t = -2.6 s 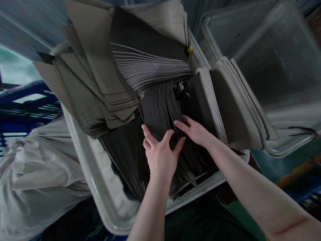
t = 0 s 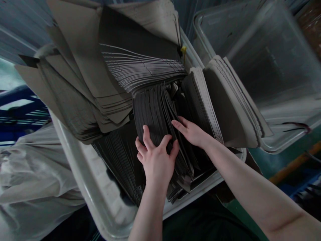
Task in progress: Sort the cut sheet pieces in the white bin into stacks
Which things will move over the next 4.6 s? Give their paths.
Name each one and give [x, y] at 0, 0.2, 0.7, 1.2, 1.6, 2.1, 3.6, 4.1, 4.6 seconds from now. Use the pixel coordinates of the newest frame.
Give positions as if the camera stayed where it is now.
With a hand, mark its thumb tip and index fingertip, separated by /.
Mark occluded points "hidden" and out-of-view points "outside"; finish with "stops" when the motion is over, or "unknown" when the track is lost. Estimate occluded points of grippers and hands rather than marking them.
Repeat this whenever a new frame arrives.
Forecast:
stack of dark cut sheets: [152, 120] [152, 119] [152, 120] [152, 120] [153, 121] [156, 124] [147, 125] [170, 137] [169, 139]
left hand: [176, 143]/[171, 137] [176, 143]/[171, 137] [174, 143]/[169, 136] [172, 143]/[171, 130] [174, 142]/[170, 131] [179, 141]/[171, 132] [174, 146]/[164, 134] [151, 147]/[149, 136] [150, 145]/[148, 136]
right hand: [175, 121]/[170, 119] [174, 121]/[171, 118] [176, 121]/[172, 119] [175, 121]/[176, 130] [171, 120]/[171, 129] [216, 108]/[214, 105] [173, 127]/[173, 120] [169, 131]/[183, 116] [150, 138]/[180, 108]

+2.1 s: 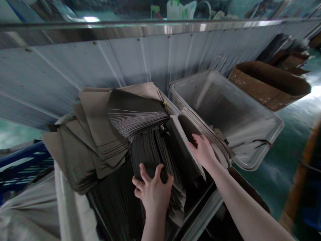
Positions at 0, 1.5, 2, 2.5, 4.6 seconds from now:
stack of dark cut sheets: [149, 162] [142, 165] [162, 172] [161, 174] [141, 179]
left hand: [169, 174]/[161, 167] [164, 180]/[156, 169] [146, 185]/[144, 174] [145, 183]/[143, 175] unknown
right hand: [189, 143]/[190, 140] [162, 162]/[162, 156] [159, 167]/[170, 151] [144, 175]/[166, 146] [144, 184]/[152, 160]

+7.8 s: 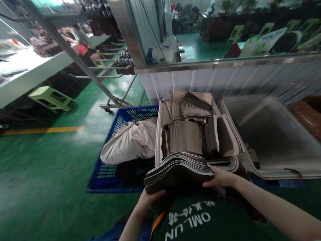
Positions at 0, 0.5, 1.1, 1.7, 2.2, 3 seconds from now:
stack of dark cut sheets: [179, 175] [162, 163] [164, 165] [180, 134] [181, 135] outside
left hand: [163, 191]/[161, 181] [145, 177]/[140, 169] [146, 175]/[139, 167] [167, 137]/[164, 133] [171, 138]/[169, 135] outside
right hand: [207, 183]/[199, 166] [186, 162]/[181, 153] [188, 165]/[183, 154] [196, 137]/[195, 133] [195, 137]/[196, 130] outside

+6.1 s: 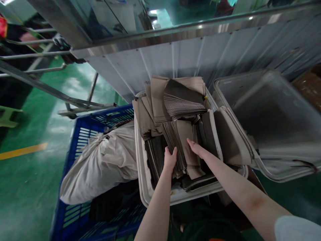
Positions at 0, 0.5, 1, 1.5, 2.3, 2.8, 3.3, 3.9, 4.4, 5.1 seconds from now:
stack of dark sheets with tan backs: [182, 146] [190, 141] [189, 141] [182, 145] [181, 159] [169, 173] [166, 173] [172, 156] [169, 153] [171, 160]
right hand: [188, 139]/[186, 141] [184, 141]/[196, 131] [184, 141]/[191, 129] [194, 143]/[190, 139] [200, 146]/[189, 149] [189, 153]/[181, 148] [190, 165]/[184, 150] unknown

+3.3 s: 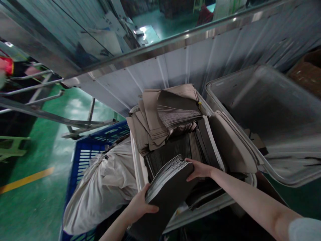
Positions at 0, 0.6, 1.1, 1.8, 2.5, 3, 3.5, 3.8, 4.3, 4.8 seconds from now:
stack of dark sheets with tan backs: [166, 193] [170, 172] [167, 169] [169, 176] [166, 177] [162, 164] [162, 169] [161, 171] [162, 167] [156, 172]
left hand: [157, 207]/[152, 183] [156, 192]/[149, 173] [141, 191]/[138, 172] [172, 158]/[172, 149] [185, 180]/[175, 157] [168, 167]/[164, 148] [166, 177]/[166, 158] [167, 177]/[166, 158] [157, 180]/[151, 162] [144, 189]/[133, 177]

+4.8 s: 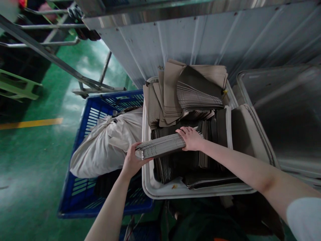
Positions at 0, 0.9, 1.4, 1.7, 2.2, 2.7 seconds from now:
stack of dark sheets with tan backs: [165, 147] [170, 146] [169, 142] [169, 140] outside hidden
left hand: [151, 158]/[142, 144] [157, 157]/[149, 131] [160, 160]/[152, 145] [161, 151]/[154, 142] outside unknown
right hand: [184, 150]/[178, 132] [195, 146]/[181, 139] [189, 137]/[182, 123] [191, 138]/[185, 125] [200, 240]/[185, 211] unknown

